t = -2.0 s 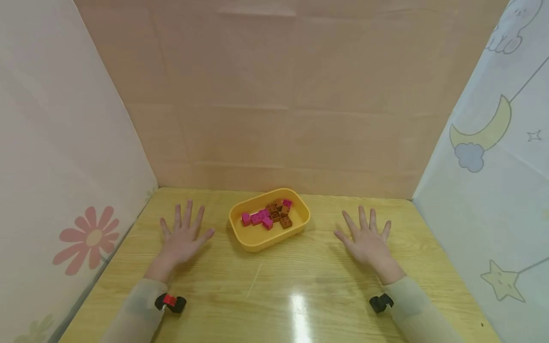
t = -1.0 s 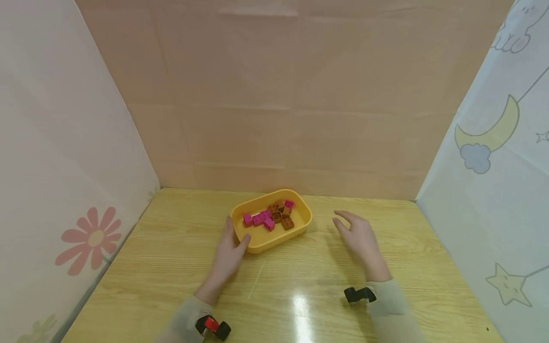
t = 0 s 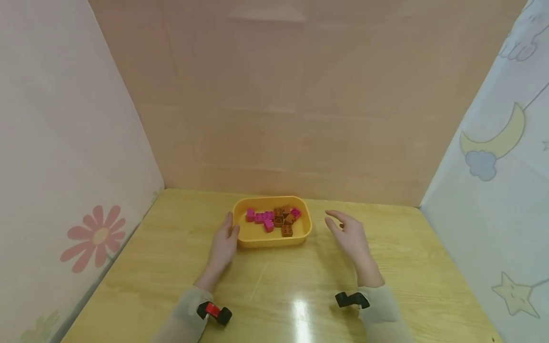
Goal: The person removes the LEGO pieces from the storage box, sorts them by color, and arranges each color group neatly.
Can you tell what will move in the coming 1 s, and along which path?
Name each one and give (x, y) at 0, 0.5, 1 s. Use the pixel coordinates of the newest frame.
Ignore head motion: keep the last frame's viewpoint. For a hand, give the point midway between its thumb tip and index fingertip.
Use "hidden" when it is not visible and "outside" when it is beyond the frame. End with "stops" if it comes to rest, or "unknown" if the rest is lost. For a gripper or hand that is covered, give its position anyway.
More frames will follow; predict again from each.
right hand: (330, 216) (312, 211) (284, 214)

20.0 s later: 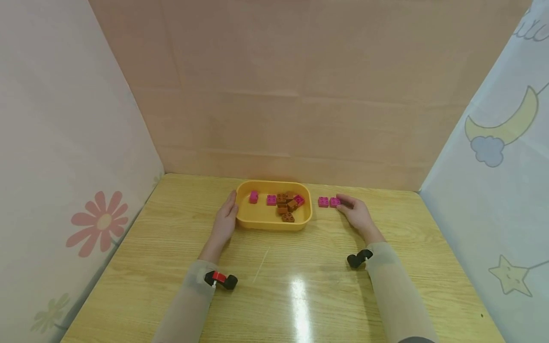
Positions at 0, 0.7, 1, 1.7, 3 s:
right hand: (343, 201) (343, 201) (343, 201) (346, 201) (288, 191)

